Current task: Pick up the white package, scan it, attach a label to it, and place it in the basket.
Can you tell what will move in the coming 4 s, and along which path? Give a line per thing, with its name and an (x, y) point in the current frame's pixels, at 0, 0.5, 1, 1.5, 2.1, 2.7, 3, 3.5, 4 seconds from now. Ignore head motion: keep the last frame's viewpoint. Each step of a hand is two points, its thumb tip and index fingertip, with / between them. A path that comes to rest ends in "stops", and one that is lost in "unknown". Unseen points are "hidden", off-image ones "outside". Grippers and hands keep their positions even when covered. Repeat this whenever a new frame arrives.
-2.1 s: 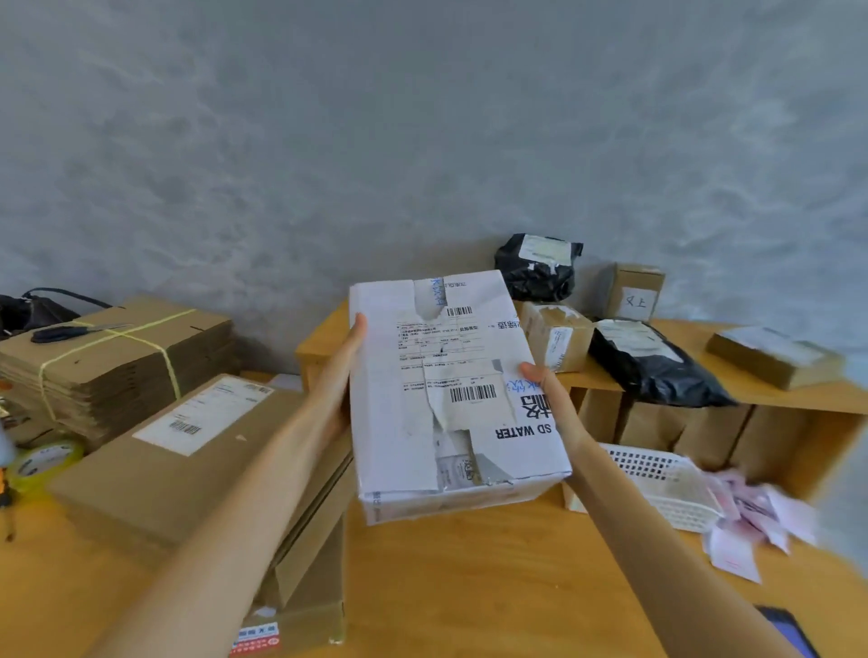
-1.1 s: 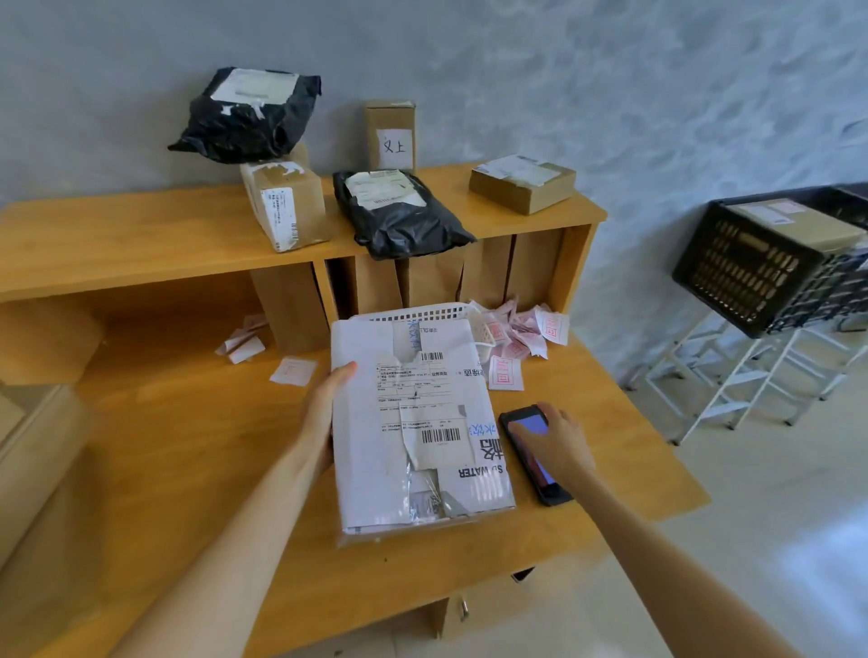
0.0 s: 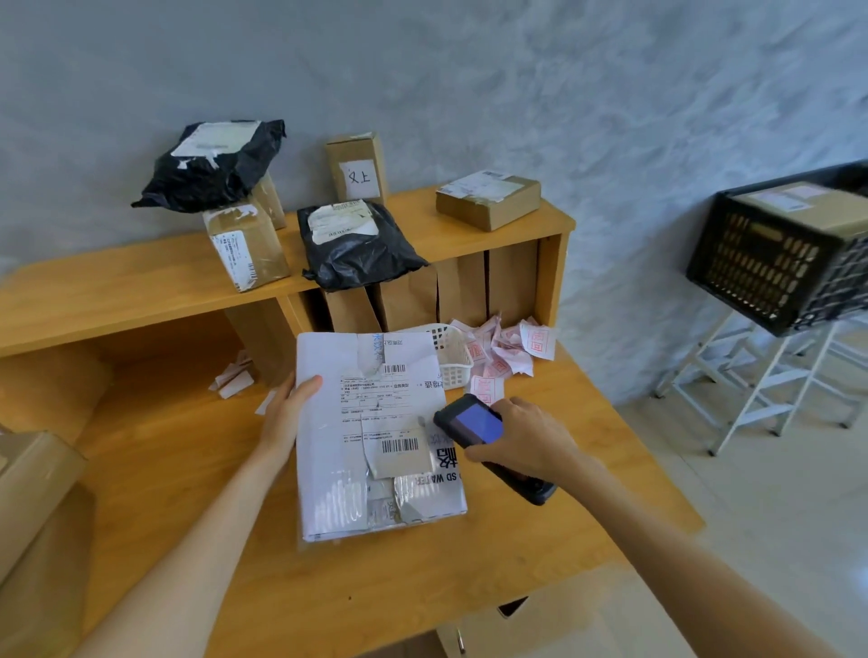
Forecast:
white package: (377, 434) (380, 437) (377, 443) (377, 446) (374, 449) (386, 474) (408, 483) (420, 487) (423, 479)
black handheld scanner: (491, 448) (504, 489) (512, 492) (528, 499) (528, 501) (538, 486) (521, 493) (521, 492) (509, 464)
left hand: (322, 381)/(323, 369) (326, 374)/(324, 367) (320, 379)/(317, 367) (320, 382)/(314, 369) (316, 384)/(315, 382) (318, 419)/(335, 421) (353, 417)/(364, 428) (366, 430)/(376, 436) (367, 429)/(373, 438)
right hand: (464, 447)/(492, 417) (475, 497)/(491, 452) (480, 496)/(494, 444) (493, 505)/(506, 448) (494, 508)/(509, 452) (503, 480)/(540, 444) (484, 481)/(536, 451) (487, 451)/(531, 447) (475, 401)/(516, 402)

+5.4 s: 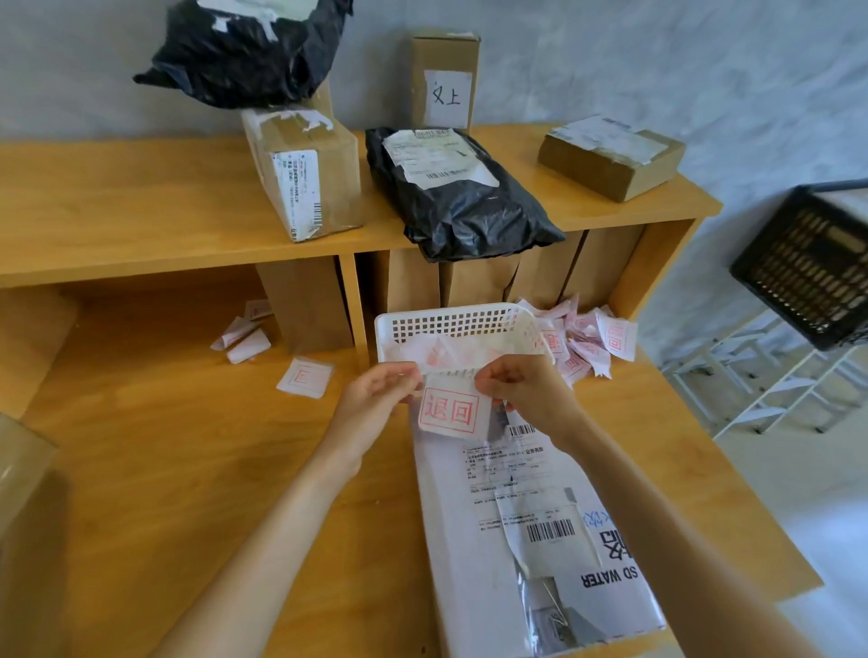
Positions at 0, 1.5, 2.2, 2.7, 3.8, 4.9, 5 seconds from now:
label with red characters: (452, 408) (466, 380) (489, 364) (477, 363) (445, 410) (443, 422) (443, 422)
white label backing paper: hidden (437, 376) (432, 354) stops
left hand: (419, 372)/(419, 368) (419, 358)/(425, 366) (419, 335)/(417, 330) (483, 382)/(471, 374) (425, 419)/(423, 417) (434, 436)/(409, 436) (432, 437)/(410, 437)
right hand: (481, 383)/(481, 386) (471, 364)/(474, 376) (506, 338)/(506, 352) (489, 354)/(488, 366) (479, 413)/(489, 430) (474, 424)/(487, 430) (471, 430)/(485, 430)

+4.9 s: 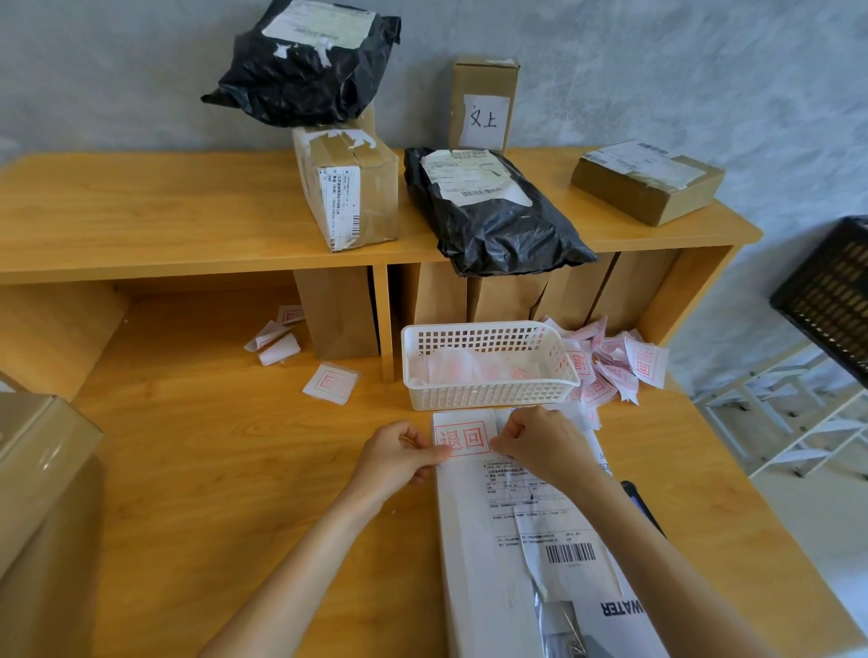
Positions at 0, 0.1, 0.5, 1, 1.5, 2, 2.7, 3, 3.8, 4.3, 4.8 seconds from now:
white package: (536, 543) (536, 543) (536, 543) (536, 543) (536, 543) (536, 543) (532, 545) (519, 550) (795, 521) outside outside
label with red characters: (464, 436) (464, 436) (462, 435) (460, 435) (464, 434) (461, 434) (460, 438) (456, 437) outside outside outside
left hand: (454, 449)/(430, 447) (453, 450)/(430, 448) (457, 441)/(452, 398) (459, 438)/(434, 390) (469, 441)/(454, 391) (467, 445)/(438, 392) (471, 490)/(468, 463) (479, 505)/(473, 484) outside/(867, 460) outside outside
right hand: (495, 440)/(508, 447) (492, 446)/(506, 447) (487, 443)/(495, 428) (480, 441)/(489, 400) (473, 443)/(474, 398) (497, 440)/(496, 390) (586, 490)/(574, 458) (579, 501)/(567, 476) outside outside outside

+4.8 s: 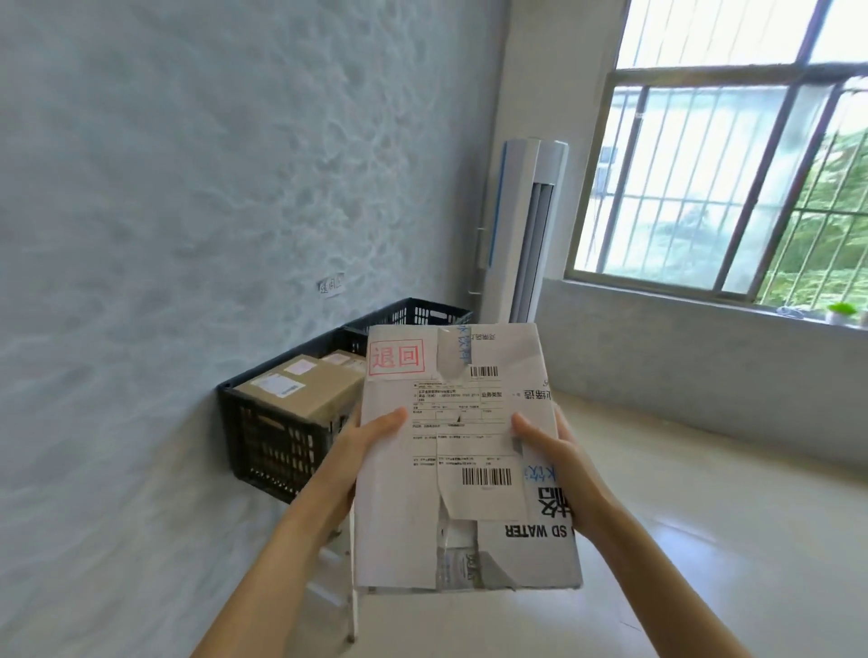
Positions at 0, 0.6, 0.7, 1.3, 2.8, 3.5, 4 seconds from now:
white package: (464, 454) (500, 341) (509, 327) (494, 277) (432, 315) (428, 332) (426, 338)
label with red characters: (397, 357) (463, 293) (477, 284) (468, 252) (404, 313) (401, 334) (400, 341)
left hand: (411, 416)/(412, 399) (469, 324)/(464, 319) (484, 311)/(477, 306) (477, 269)/(472, 269) (418, 319)/(409, 327) (416, 335)/(405, 347) (415, 342)/(404, 349)
right hand: (508, 426)/(508, 401) (522, 329)/(524, 324) (530, 315)/(532, 311) (505, 269)/(508, 268) (428, 314)/(428, 316) (426, 332)/(425, 336) (429, 340)/(425, 340)

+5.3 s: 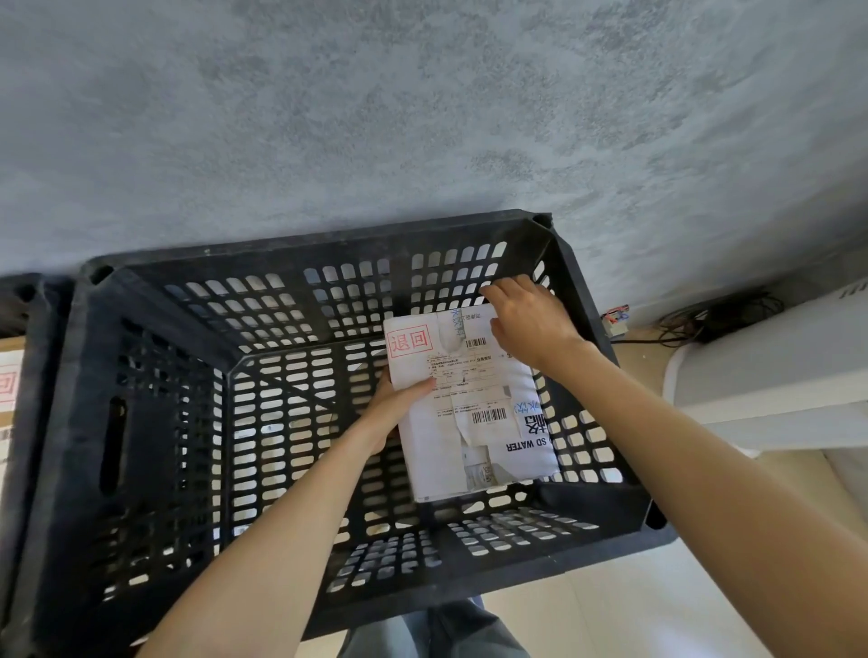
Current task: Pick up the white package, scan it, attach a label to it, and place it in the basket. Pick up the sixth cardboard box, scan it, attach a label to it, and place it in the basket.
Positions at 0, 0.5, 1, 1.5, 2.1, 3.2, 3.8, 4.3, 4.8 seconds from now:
white package: (468, 403) (475, 406) (483, 436) hidden hidden hidden hidden hidden hidden
label with red characters: (410, 341) (413, 342) (422, 364) hidden hidden hidden hidden hidden hidden
left hand: (439, 385)/(430, 365) (441, 382)/(421, 362) (242, 395)/(227, 347) unknown
right hand: (495, 314)/(487, 285) (491, 318)/(484, 284) (380, 330)/(355, 286) unknown

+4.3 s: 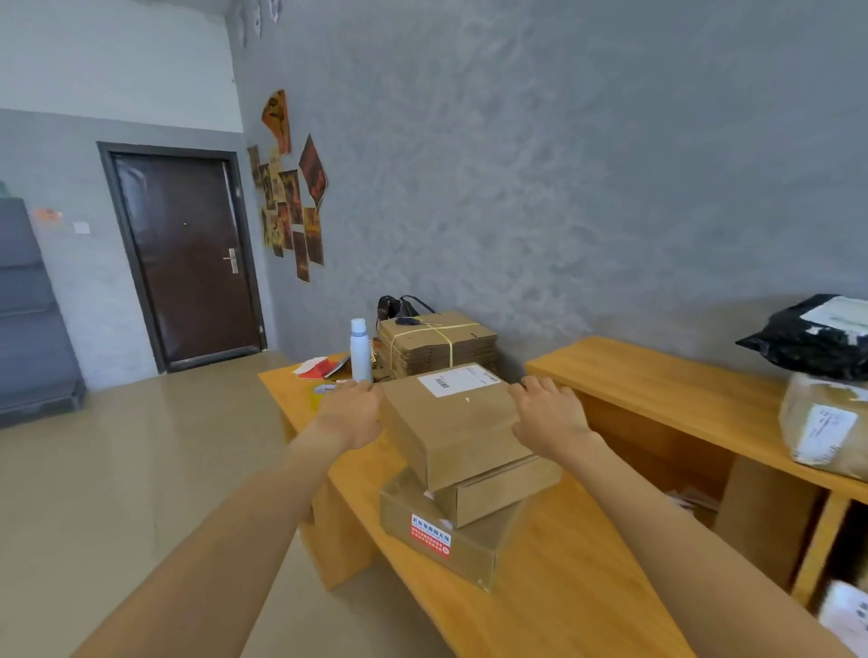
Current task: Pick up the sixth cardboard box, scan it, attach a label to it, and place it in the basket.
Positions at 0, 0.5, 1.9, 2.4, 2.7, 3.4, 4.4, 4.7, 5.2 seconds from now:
brown cardboard box with shipping label: (450, 418) (459, 425) (711, 577) outside outside outside outside outside outside
left hand: (380, 417)/(380, 396) (395, 381)/(395, 369) (648, 437)/(661, 467) (756, 621)/outside (772, 641)/outside (777, 624)/outside (807, 607)/(792, 619) (799, 607)/(790, 621) (795, 648)/outside
right hand: (521, 412)/(514, 387) (492, 418)/(536, 430) (850, 577)/outside outside outside outside outside outside outside

